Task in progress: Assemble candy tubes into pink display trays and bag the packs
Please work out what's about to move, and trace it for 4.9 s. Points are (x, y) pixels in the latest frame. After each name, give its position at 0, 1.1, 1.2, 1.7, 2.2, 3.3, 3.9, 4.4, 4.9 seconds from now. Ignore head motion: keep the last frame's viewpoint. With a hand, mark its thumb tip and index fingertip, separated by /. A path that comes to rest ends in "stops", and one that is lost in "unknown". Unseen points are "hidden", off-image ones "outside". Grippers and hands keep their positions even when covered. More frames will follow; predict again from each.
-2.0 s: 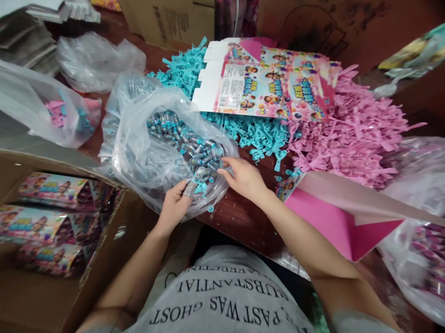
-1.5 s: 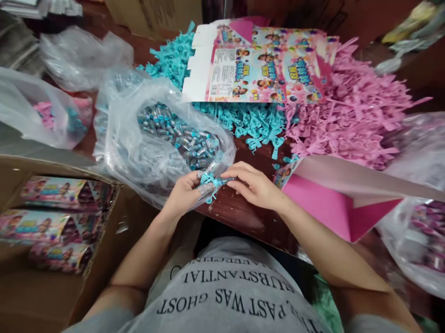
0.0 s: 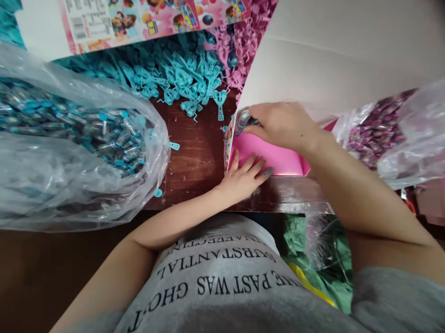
open pink display box: (292, 143) (274, 143) (274, 143) (274, 143) (274, 143) (274, 143) (274, 143) (274, 143) (287, 118)
bunch of teal candy tubes: hidden hidden hidden (168, 181) (143, 191) (128, 193) (158, 194) (264, 146) (255, 139)
left hand: (254, 178)/(271, 171) (210, 172)/(213, 157) (206, 179)/(212, 166) (171, 191)/(168, 182) (142, 197)/(152, 197) (125, 202)/(129, 187) (163, 204)/(161, 194) (231, 182)/(204, 137) (231, 170)/(233, 140)
right hand: (243, 127)/(246, 120) (147, 156)/(139, 153) (142, 157)/(140, 160) (138, 161)/(116, 159) (150, 193)/(139, 189) (136, 193)/(125, 188) (153, 203)/(173, 198) (246, 159)/(244, 143) unknown

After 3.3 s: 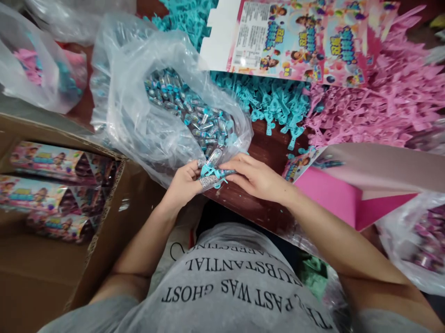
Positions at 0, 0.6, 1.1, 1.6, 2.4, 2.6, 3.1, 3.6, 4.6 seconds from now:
open pink display box: (348, 187) (348, 187) (348, 187) (371, 170) (376, 166) (375, 170) (354, 185) stops
bunch of teal candy tubes: (217, 173) (239, 184) (358, 186) (343, 176) (326, 165) (323, 164) (325, 170) stops
left hand: (221, 179)/(215, 169) (241, 194)/(237, 185) (296, 203)/(292, 156) (288, 192)/(306, 168) (281, 134)/(287, 118) (277, 145)/(277, 140) (249, 186)/(258, 175) (200, 184)/(203, 178) (203, 183)/(207, 187)
right hand: (228, 175)/(219, 168) (249, 190)/(252, 193) (336, 189)/(335, 176) unknown

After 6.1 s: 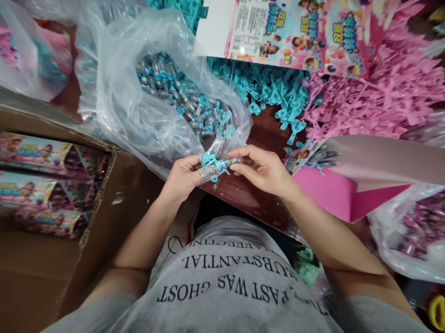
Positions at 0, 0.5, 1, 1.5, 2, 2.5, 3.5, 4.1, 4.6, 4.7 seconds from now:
bunch of teal candy tubes: (218, 163) (230, 170) (245, 175) (268, 176) (346, 169) (327, 168) (331, 168) stops
bunch of teal candy tubes: hidden hidden hidden hidden hidden hidden hidden (249, 164) (243, 173) (244, 173)
left hand: (223, 170)/(220, 162) (235, 179)/(233, 172) (239, 179)/(247, 169) (255, 182)/(261, 169) (290, 193)/(298, 192) (295, 195)/(301, 194) (266, 173)/(272, 167) (237, 172)/(247, 165) (235, 178)/(238, 181) (235, 178)/(238, 184)
right hand: (230, 169)/(226, 159) (242, 174)/(243, 179) (255, 175)/(255, 175) (266, 191)/(265, 172) (338, 174)/(338, 169) (323, 172)/(324, 170) (240, 144)/(234, 132) (248, 140)/(241, 129) (256, 178)/(246, 170) (255, 180)/(245, 171)

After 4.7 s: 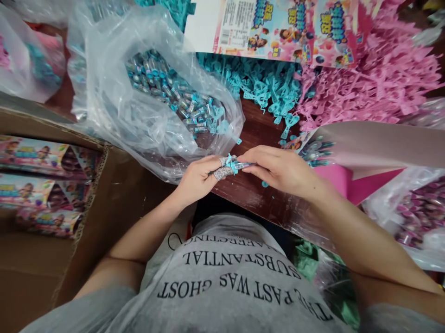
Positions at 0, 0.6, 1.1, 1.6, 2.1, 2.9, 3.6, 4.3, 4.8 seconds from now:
open pink display box: (344, 166) (344, 166) (344, 166) (344, 166) (344, 166) (344, 166) (353, 156) (353, 165) (344, 162)
bunch of teal candy tubes: (234, 166) (210, 162) (185, 153) (217, 163) (246, 173) (309, 207) (307, 168) (309, 159) (310, 166)
left hand: (226, 171)/(229, 177) (205, 167)/(210, 165) (192, 160)/(189, 158) (222, 174)/(220, 167) (252, 185)/(244, 184) (300, 202)/(288, 194) (284, 182)/(289, 155) (320, 186)/(321, 133) (290, 117)/(299, 99)
right hand: (244, 172)/(235, 164) (221, 156)/(219, 153) (196, 133)/(192, 129) (236, 174)/(228, 163) (269, 178)/(256, 189) (322, 213)/(311, 200) (318, 169)/(318, 173) (318, 162)/(333, 135) (328, 167)/(358, 138)

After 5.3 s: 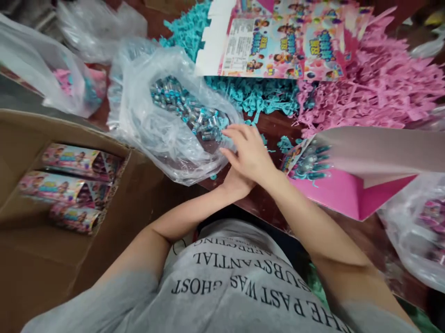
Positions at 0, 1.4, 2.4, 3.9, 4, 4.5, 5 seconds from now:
bunch of teal candy tubes: hidden (261, 168) (197, 153) (349, 191) (324, 187) (315, 186) (309, 176)
right hand: (224, 149)/(221, 133) (273, 177)/(268, 166) (214, 134)/(217, 131) (328, 196)/(322, 185) (322, 192)/(319, 183) (311, 189)/(313, 180) (310, 184)/(307, 183)

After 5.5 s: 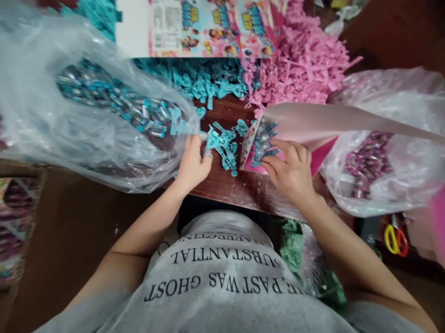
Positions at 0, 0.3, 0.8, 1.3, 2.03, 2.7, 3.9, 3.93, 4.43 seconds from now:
bunch of teal candy tubes: (209, 142) (173, 163) (143, 163) (154, 162) (154, 159) (137, 156) (285, 177) (289, 177) (325, 155)
left hand: (210, 150)/(210, 143) (173, 161)/(176, 160) (142, 164)/(147, 167) (144, 169)/(157, 163) (144, 168)/(154, 162) (151, 163)/(150, 163) (277, 180)/(268, 182) (280, 180)/(271, 182) (315, 162)/(298, 162)
right hand: (264, 163)/(264, 161) (208, 150)/(205, 141) (152, 143)/(141, 134) (154, 157)/(161, 158) (148, 156)/(163, 156) (164, 138)/(157, 128) (301, 190)/(293, 186) (306, 186)/(295, 191) (340, 171)/(322, 156)

